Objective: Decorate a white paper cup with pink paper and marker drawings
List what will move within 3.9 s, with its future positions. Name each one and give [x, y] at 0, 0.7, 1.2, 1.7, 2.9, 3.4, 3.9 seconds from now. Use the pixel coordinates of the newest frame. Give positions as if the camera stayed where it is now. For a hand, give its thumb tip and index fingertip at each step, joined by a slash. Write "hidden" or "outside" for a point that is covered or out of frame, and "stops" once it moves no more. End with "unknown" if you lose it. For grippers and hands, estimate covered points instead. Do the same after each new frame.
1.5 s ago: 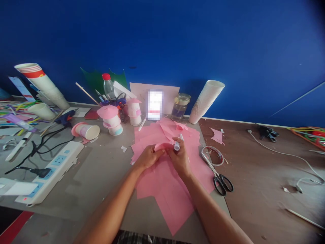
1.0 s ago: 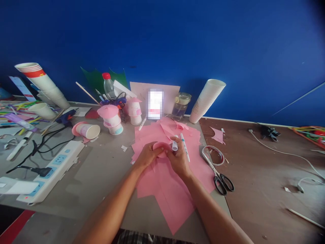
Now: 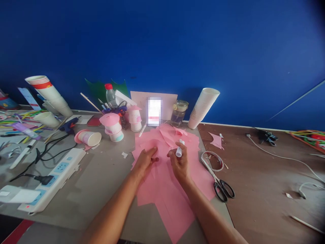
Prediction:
small pink paper cone: [162, 152] [162, 157] [166, 150] [166, 154] [145, 142] stops
glue stick: [179, 153] [176, 151] [181, 150] [182, 149] [187, 146] [172, 146] [173, 147]
left hand: [158, 147]/[153, 154] [165, 156]/[159, 164] [162, 151]/[162, 149] [161, 150]/[160, 151] [148, 144]/[141, 133] [159, 153]/[164, 153] [159, 149]/[161, 149]
right hand: [171, 152]/[175, 144] [171, 162]/[166, 150] [173, 151]/[176, 143] [174, 150]/[178, 142] [180, 151]/[182, 140] [171, 158]/[164, 146] [169, 155]/[165, 145]

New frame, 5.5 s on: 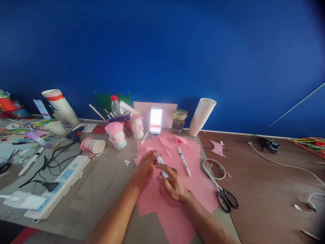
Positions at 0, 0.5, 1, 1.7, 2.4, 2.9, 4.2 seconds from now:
glue stick: [162, 167] [164, 165] [167, 167] [155, 156] [152, 153] hidden [141, 167]
pink paper offcut: [167, 144] [167, 144] [167, 144] [167, 144] [171, 143] [167, 154] [178, 141]
left hand: [158, 153]/[157, 154] [159, 154]/[161, 155] [162, 157]/[164, 157] [150, 148]/[151, 147] [150, 152]/[149, 146] [165, 163]/[160, 148] [167, 169]/[172, 162]
right hand: [161, 176]/[155, 168] [162, 173]/[156, 167] [162, 172]/[158, 168] [162, 168]/[157, 161] [169, 160]/[169, 150] [182, 151]/[177, 150] [194, 141]/[192, 136]

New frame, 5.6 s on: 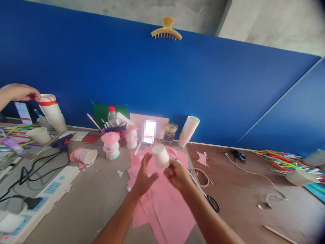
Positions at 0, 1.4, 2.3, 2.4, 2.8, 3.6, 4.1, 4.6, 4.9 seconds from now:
white marker with blue band: [183, 173] [183, 173] [177, 157] [175, 157] [175, 162] [172, 168] [170, 168] stops
white paper cup: [161, 156] [146, 164] [166, 183] [165, 181] [163, 175] [163, 182] stops
left hand: [159, 171]/[150, 154] [140, 159]/[144, 159] [172, 187]/[171, 175] [171, 185]/[170, 172] [165, 179]/[164, 166] [159, 170]/[159, 160] [157, 169]/[159, 170] [153, 166]/[153, 173] [155, 165]/[156, 167]
right hand: [170, 152]/[172, 159] [168, 164]/[167, 159] [178, 161]/[175, 159] [175, 159]/[172, 159] [171, 163]/[169, 168] [167, 169]/[161, 168] [165, 170]/[161, 170] [164, 169]/[160, 171] [163, 169]/[159, 171]

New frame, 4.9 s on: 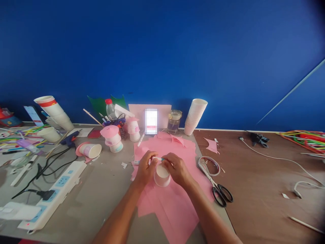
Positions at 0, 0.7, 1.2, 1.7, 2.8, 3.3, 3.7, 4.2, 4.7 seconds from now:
left hand: [156, 157]/[158, 158] [156, 156]/[158, 158] [158, 156]/[161, 155] [158, 156]/[160, 155] [160, 161]/[163, 159] [158, 162]/[159, 164] [157, 162]/[158, 166] stops
right hand: [166, 160]/[161, 162] [164, 159]/[161, 162] [162, 159]/[159, 163] [166, 160]/[164, 166] [164, 160]/[161, 161] [165, 161]/[162, 163] [161, 163]/[161, 164] stops

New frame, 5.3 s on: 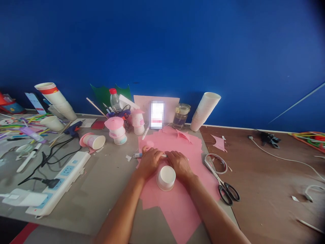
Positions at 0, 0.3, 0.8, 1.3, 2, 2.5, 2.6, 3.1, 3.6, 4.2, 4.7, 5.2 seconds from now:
white marker with blue band: [165, 156] [165, 157] [184, 144] [182, 155] [191, 149] [192, 149] [192, 149] [186, 154] [186, 156] stops
marker cap: hidden hidden [157, 147] [161, 148] [176, 149] [176, 149] [176, 149] hidden hidden hidden hidden hidden
white paper cup: [167, 177] [167, 177] [167, 177] [167, 177] [167, 177] [166, 159] [164, 156] [164, 155] [165, 157] stops
left hand: [162, 155]/[163, 158] [156, 153]/[156, 159] [156, 149]/[158, 146] [158, 152]/[159, 151] [158, 187]/[168, 155] [165, 156]/[169, 151] [160, 149]/[166, 149] [164, 151]/[168, 147] [169, 157]/[172, 151] stops
right hand: [168, 158]/[165, 155] [173, 156]/[173, 158] [185, 147]/[182, 137] [183, 148]/[179, 146] [185, 147]/[185, 144] [191, 144]/[184, 142] [192, 144]/[184, 143] [180, 152]/[178, 149] [177, 153]/[176, 151] stops

